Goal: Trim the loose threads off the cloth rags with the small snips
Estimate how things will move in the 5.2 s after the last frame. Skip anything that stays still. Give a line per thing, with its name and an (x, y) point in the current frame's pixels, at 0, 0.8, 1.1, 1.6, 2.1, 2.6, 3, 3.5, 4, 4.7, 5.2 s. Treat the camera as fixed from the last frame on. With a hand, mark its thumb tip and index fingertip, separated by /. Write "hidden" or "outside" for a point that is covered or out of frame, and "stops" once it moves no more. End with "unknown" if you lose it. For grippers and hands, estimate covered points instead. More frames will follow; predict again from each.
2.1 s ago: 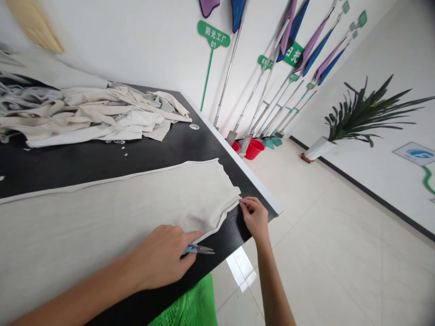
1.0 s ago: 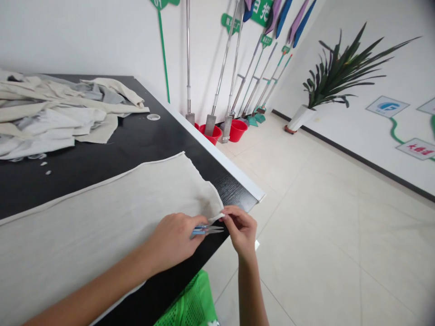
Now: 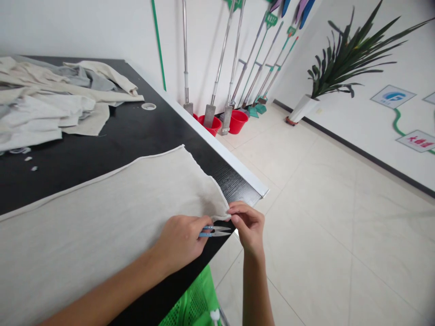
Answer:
small blue thread snips: (213, 231) (215, 229) (215, 246) outside outside (160, 143) (168, 144) (168, 146) (168, 145) (173, 143) (180, 142)
wide off-white cloth rag: (109, 225) (88, 238) (23, 273) outside (85, 259) (147, 203) (160, 190) (160, 191) (162, 189) (163, 187) (166, 186)
left hand: (206, 229)/(209, 232) (206, 226)/(209, 228) (202, 247)/(209, 234) outside/(75, 311) outside/(31, 254) (157, 142)/(164, 144) (169, 142)/(174, 145) (168, 145)/(173, 148) (169, 144)/(173, 148) (175, 143)/(177, 139) (181, 144)/(177, 139)
right hand: (231, 216)/(229, 213) (227, 216)/(229, 209) (222, 202)/(225, 196) (219, 190)/(227, 180) (180, 148)/(180, 143) (186, 147)/(181, 143) (186, 147)/(180, 143) (185, 145)/(180, 144) (185, 143)/(180, 145) (189, 143)/(185, 145) (191, 141)/(188, 144)

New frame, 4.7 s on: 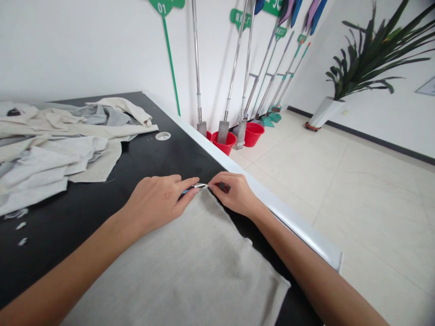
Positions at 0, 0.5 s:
small blue thread snips: (192, 188) (203, 188)
left hand: (195, 190)/(197, 180) (205, 193)/(198, 183)

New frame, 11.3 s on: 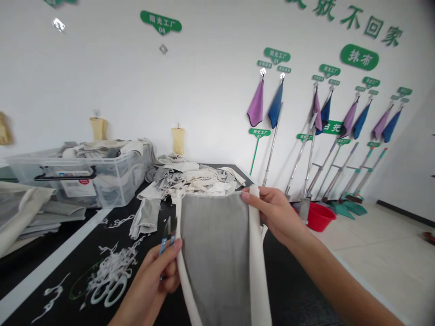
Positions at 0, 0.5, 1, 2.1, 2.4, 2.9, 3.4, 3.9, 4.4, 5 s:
small blue thread snips: (167, 237) (177, 250) (187, 234) (198, 218) (194, 218) (194, 217) (195, 217) (196, 217) (197, 218) (198, 222)
narrow grey rag with curled white edges: (217, 258) (222, 282) (221, 279) (219, 269) stops
small tangle of white thread: (177, 193) (201, 226) (201, 226) (206, 218) (210, 207) (160, 195) hidden hidden hidden hidden
left hand: (180, 238)/(169, 258) (187, 249)/(187, 256) (194, 233)/(195, 240) (200, 217)/(194, 221) (196, 217)/(190, 220) (202, 224)/(198, 223) (199, 219)/(195, 218) (198, 217)/(193, 220) (199, 216)/(196, 221) (201, 221)/(200, 223)
right hand: (242, 194)/(238, 198) (230, 232)/(231, 221) (203, 233)/(203, 222) (210, 215)/(208, 219) (213, 205)/(213, 208) (160, 193)/(160, 195) (178, 194)/(178, 192) (203, 224)/(200, 222) (204, 225)/(203, 227) (207, 223)/(205, 225)

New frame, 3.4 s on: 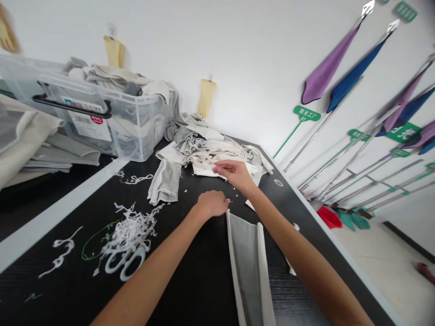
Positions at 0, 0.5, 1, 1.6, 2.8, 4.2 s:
narrow grey rag with curled white edges: (249, 270) (249, 270) (249, 270) (250, 272) (250, 282) (251, 284)
left hand: (229, 204)/(223, 201) (227, 200)/(219, 200) (229, 200)/(222, 203) (231, 207)/(226, 207) (235, 210)/(230, 207) (235, 211)/(229, 208)
right hand: (216, 171)/(213, 167) (230, 210)/(227, 205) (232, 211)/(230, 212) (234, 209)/(232, 211) (236, 209)/(234, 210) (236, 208)/(236, 209)

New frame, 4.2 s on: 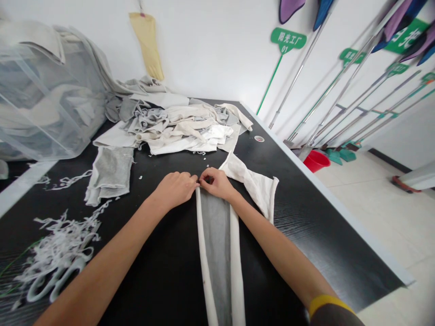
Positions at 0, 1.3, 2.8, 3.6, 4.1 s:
small blue thread snips: hidden (138, 286) (131, 287) (149, 320) outside
narrow grey rag with curled white edges: (220, 254) (202, 277) (202, 277) (223, 294) (218, 315)
left hand: (198, 184)/(194, 183) (141, 292)/(152, 265) (120, 312)/(133, 280) outside/(169, 294) outside
right hand: (202, 181)/(201, 182) (141, 190)/(146, 191) (256, 259)/(251, 243) outside outside

